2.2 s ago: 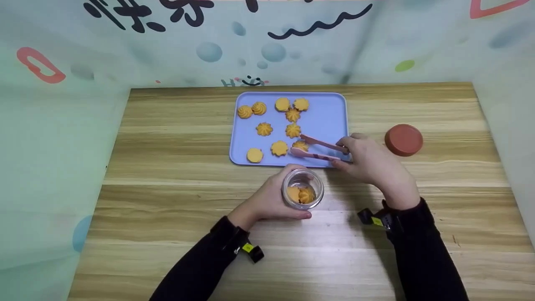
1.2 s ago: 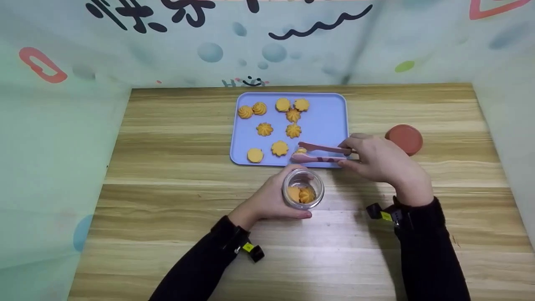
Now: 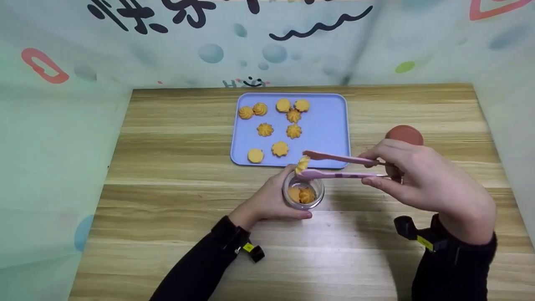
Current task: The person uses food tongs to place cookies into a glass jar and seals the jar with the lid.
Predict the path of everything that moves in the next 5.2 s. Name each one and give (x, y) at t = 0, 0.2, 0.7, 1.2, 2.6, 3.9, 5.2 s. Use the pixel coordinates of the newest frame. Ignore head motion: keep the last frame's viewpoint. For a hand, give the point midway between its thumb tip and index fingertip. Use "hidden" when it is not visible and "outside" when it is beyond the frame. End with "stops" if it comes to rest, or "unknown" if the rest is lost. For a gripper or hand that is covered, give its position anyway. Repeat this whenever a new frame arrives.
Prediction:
pink food tongs: (344, 167) (346, 172) (346, 180) (342, 185) (337, 168) (305, 151) (310, 153)
swirled butter cookie: (303, 165) (304, 170) (305, 178) (302, 183) (295, 191) stops
right hand: (362, 168) (364, 174) (362, 179) (355, 183) (348, 168) (314, 150) (319, 152)

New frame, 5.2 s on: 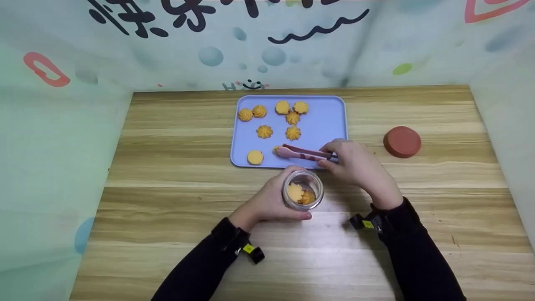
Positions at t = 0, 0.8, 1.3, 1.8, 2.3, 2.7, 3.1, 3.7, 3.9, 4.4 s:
pink food tongs: (309, 155) (331, 138) (348, 141) (346, 170) (345, 183) (339, 187) (339, 186) (337, 161) (335, 150) (322, 125)
swirled butter cookie: (279, 150) (299, 131) (309, 132) (303, 168) (301, 182) (308, 195) stops
right hand: (318, 153) (344, 140) (360, 143) (364, 169) (361, 182) (354, 187) (353, 186) (349, 161) (349, 149) (332, 127)

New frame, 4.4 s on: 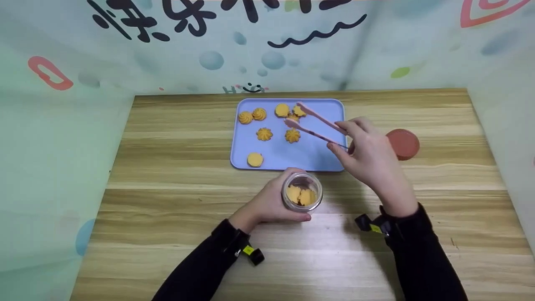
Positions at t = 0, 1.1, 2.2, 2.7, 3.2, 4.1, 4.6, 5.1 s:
pink food tongs: (321, 128) (313, 143) (313, 143) (317, 141) (319, 138) (327, 134) (348, 163) (346, 187)
swirled butter cookie: (293, 135) (293, 135) (293, 135) (297, 133) (299, 128) (300, 121) (305, 156) (302, 187)
right hand: (331, 129) (321, 144) (322, 145) (325, 142) (329, 140) (338, 137) (362, 164) (358, 188)

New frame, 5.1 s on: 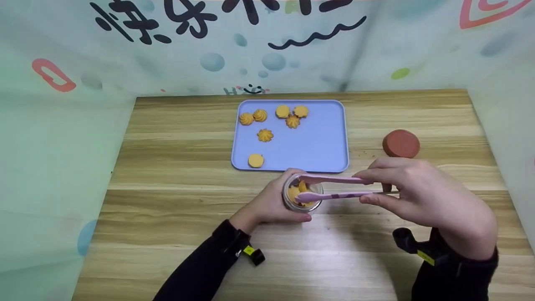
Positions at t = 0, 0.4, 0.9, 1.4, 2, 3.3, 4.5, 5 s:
pink food tongs: (346, 187) (341, 186) (338, 189) (341, 182) (335, 156) (319, 117) (316, 120) (315, 121)
swirled butter cookie: (301, 111) (301, 111) (301, 111) (301, 111) (301, 111) (301, 111) (300, 108) (291, 117)
right hand: (358, 188) (353, 187) (353, 190) (352, 183) (348, 156) (327, 121) (322, 125) (323, 125)

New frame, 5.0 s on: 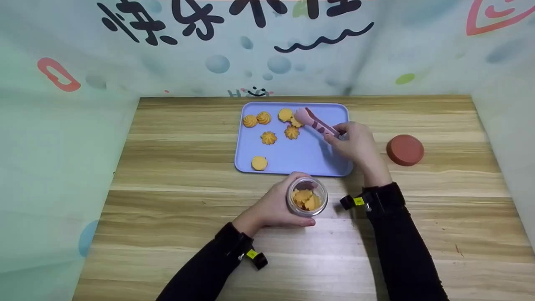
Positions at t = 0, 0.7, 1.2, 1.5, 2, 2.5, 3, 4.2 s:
pink food tongs: (319, 125) (315, 132) (315, 134) (315, 135) (314, 134) (330, 146) (352, 179) (340, 191)
swirled butter cookie: (297, 121) (295, 127) (294, 129) (294, 129) (294, 129) (297, 142) (314, 178) (306, 191)
swirled butter cookie: (292, 132) (286, 143) stops
right hand: (327, 129) (325, 135) (324, 135) (324, 134) (323, 133) (343, 146) (366, 177) (352, 191)

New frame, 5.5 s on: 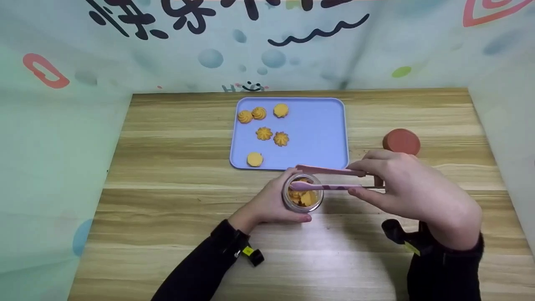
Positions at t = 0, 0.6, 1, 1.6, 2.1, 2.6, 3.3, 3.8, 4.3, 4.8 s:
pink food tongs: (338, 180) (326, 147) (306, 139) (302, 144) (302, 143) (304, 146) (333, 142) (350, 155) (352, 174) (345, 184)
swirled butter cookie: (281, 139) (281, 139) (281, 139) (281, 139) (281, 138) (284, 141) (304, 140) (311, 151) (309, 173) (307, 188)
right hand: (348, 178) (339, 148) (316, 139) (312, 142) (312, 144) (314, 145) (349, 142) (368, 156) (365, 172) (356, 183)

